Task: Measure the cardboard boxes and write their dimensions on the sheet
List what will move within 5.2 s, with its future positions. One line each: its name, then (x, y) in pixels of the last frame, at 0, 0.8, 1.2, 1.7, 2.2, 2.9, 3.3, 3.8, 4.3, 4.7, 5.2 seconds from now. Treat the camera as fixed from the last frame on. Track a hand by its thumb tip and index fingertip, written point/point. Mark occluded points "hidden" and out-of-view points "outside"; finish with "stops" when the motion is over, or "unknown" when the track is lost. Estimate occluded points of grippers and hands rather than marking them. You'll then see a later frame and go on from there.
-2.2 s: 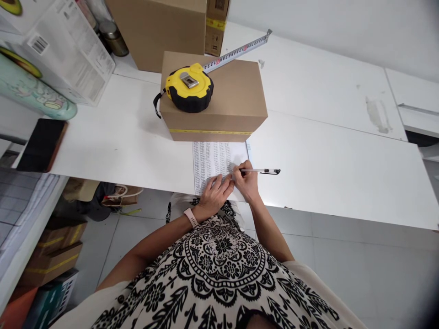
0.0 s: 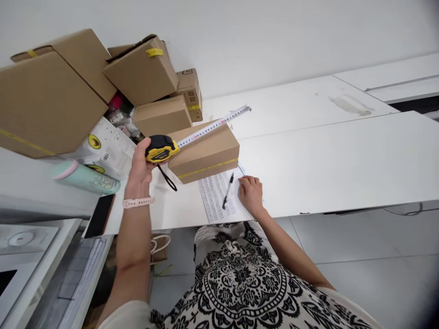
yellow and black tape measure: (161, 149) (149, 147) (148, 152) (149, 153) (145, 155) (145, 157) (145, 156) (145, 156) (175, 203) (214, 191) (220, 185)
left hand: (153, 140)/(157, 142) (144, 135)/(148, 141) (142, 141)/(147, 145) (142, 142)/(149, 147) (137, 144)/(145, 150) (137, 145)/(145, 152) (137, 145)/(145, 152) (137, 146)/(145, 152) (166, 202)/(182, 188) (215, 188)/(215, 180) (216, 178)/(221, 176)
right hand: (243, 186)/(238, 182) (233, 155)/(246, 136) (217, 147)/(228, 126) (217, 149)/(226, 130) (217, 148)/(225, 129) (217, 149)/(230, 124) (217, 150)/(231, 123) (216, 150)/(230, 124) (215, 121)/(215, 105) (208, 123)/(200, 119) (201, 125)/(197, 125)

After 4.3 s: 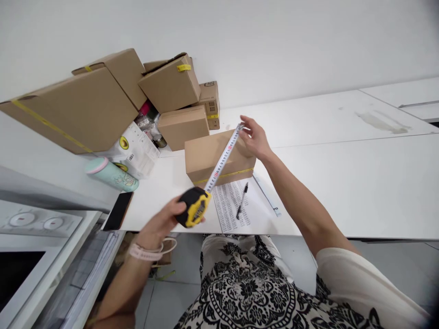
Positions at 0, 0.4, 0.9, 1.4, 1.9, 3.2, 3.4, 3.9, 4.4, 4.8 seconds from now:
yellow and black tape measure: (193, 207) (231, 198) (237, 193) (239, 197) (191, 209) (174, 164) (184, 171) (214, 194) (238, 187) (242, 191)
left hand: (186, 204)/(201, 192) (234, 196)/(234, 188) (237, 186)/(239, 184) (242, 190)/(242, 187) (189, 216)/(186, 191) (166, 163)/(174, 152) (177, 171)/(186, 157) (209, 187)/(220, 179) (236, 176)/(239, 175) (241, 182)/(244, 181)
right hand: (237, 130)/(237, 115) (227, 132)/(220, 127) (220, 133)/(216, 133) (220, 136)/(215, 135) (262, 141)/(258, 135) (244, 133)/(245, 127) (241, 132)/(244, 126) (240, 122)/(235, 116) (221, 130)/(215, 126) (219, 132)/(214, 128)

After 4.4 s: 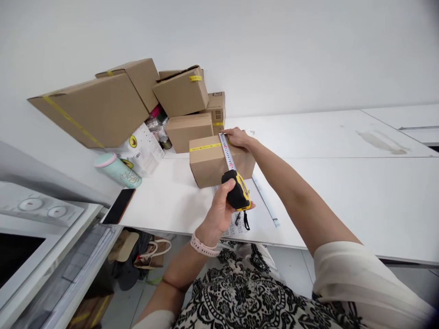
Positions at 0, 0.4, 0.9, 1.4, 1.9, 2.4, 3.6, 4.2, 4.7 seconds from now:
yellow and black tape measure: (237, 190) (240, 194) (239, 195) (209, 147) (210, 149) (206, 149) stops
black and clear pen: (238, 218) (238, 218) (238, 218) (238, 218) (244, 205) (264, 199) (257, 198) (254, 199) (253, 199)
left hand: (235, 179)/(238, 178) (240, 184)/(243, 185) (239, 187)/(242, 185) (210, 159)/(213, 133) (213, 159)/(217, 136) (252, 239)/(251, 225) stops
right hand: (225, 136)/(220, 132) (223, 139)/(218, 134) (223, 133)/(221, 130) (248, 194)/(252, 198) (244, 205)/(242, 203) (273, 200)/(271, 205) (249, 208)/(256, 213) stops

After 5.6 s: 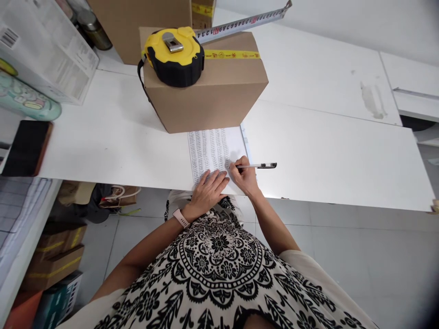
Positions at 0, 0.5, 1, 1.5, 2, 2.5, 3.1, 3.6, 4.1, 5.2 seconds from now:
black and clear pen: (256, 165) (256, 165) (257, 166) (256, 165) (257, 164) (257, 165) (259, 164) (259, 164) (258, 164) (238, 169)
right hand: (231, 164)/(237, 169) (230, 165)/(236, 169) (231, 164)/(238, 169) (230, 165)/(237, 169) (230, 164)/(238, 169) (231, 163)/(238, 169) (232, 163)/(238, 168) (233, 163)/(238, 168) (233, 163)/(239, 168) (248, 159)/(240, 147)

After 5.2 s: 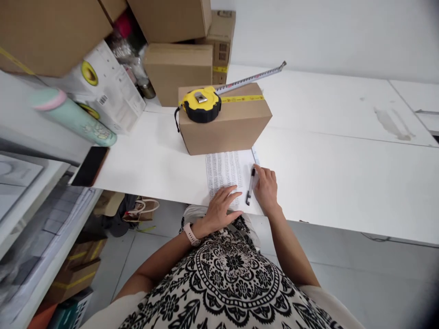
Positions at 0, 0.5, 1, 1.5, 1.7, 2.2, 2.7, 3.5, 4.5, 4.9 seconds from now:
yellow and black tape measure: (202, 104) (198, 103) (171, 112) (156, 130) (140, 120) (147, 115) (154, 118) (153, 116) (140, 116) (140, 117)
small cardboard box with yellow tape stripe: (224, 120) (224, 120) (224, 120) (223, 118) (231, 117) (222, 139) stops
left hand: (242, 209)/(240, 194) (211, 118)/(176, 78) (153, 114)/(164, 104) (128, 127)/(157, 119) (100, 115)/(142, 107) (120, 104)/(146, 104) (140, 104)/(147, 107) (145, 99)/(152, 108) (131, 100)/(140, 109) (130, 101)/(140, 109)
right hand: (260, 177)/(251, 165) (257, 176)/(250, 166) (271, 163)/(273, 152) (256, 135)/(257, 114) (265, 126)/(268, 107) (259, 124)/(259, 111) (283, 120)/(279, 113) (257, 120)/(255, 111) stops

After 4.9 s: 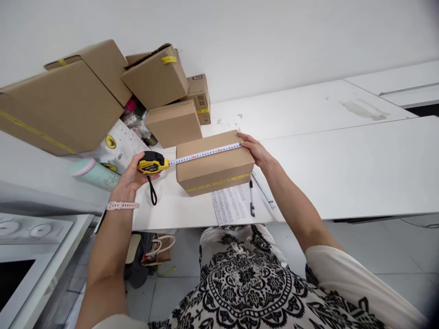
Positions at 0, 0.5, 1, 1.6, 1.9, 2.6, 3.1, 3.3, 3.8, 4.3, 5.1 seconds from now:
yellow and black tape measure: (152, 163) (146, 164) (215, 229) (235, 223) (237, 223) (238, 223) (232, 223) (182, 221) (162, 193) (140, 189) (158, 177)
left hand: (145, 154)/(152, 158) (138, 155)/(143, 156) (212, 237)/(222, 213) (233, 223)/(242, 204) (239, 222)/(243, 200) (242, 224)/(244, 203) (232, 230)/(234, 199) (174, 237)/(178, 198) (152, 195)/(163, 179) (116, 189)/(143, 172) (146, 180)/(162, 163)
right hand: (240, 143)/(236, 135) (244, 138)/(245, 139) (225, 121)/(227, 122) (215, 134)/(216, 136) (215, 136)/(215, 136) (215, 135)/(216, 137) (217, 121)/(217, 124) (247, 112)/(243, 120) (237, 148)/(234, 147) (251, 137)/(247, 121) (234, 129)/(237, 127)

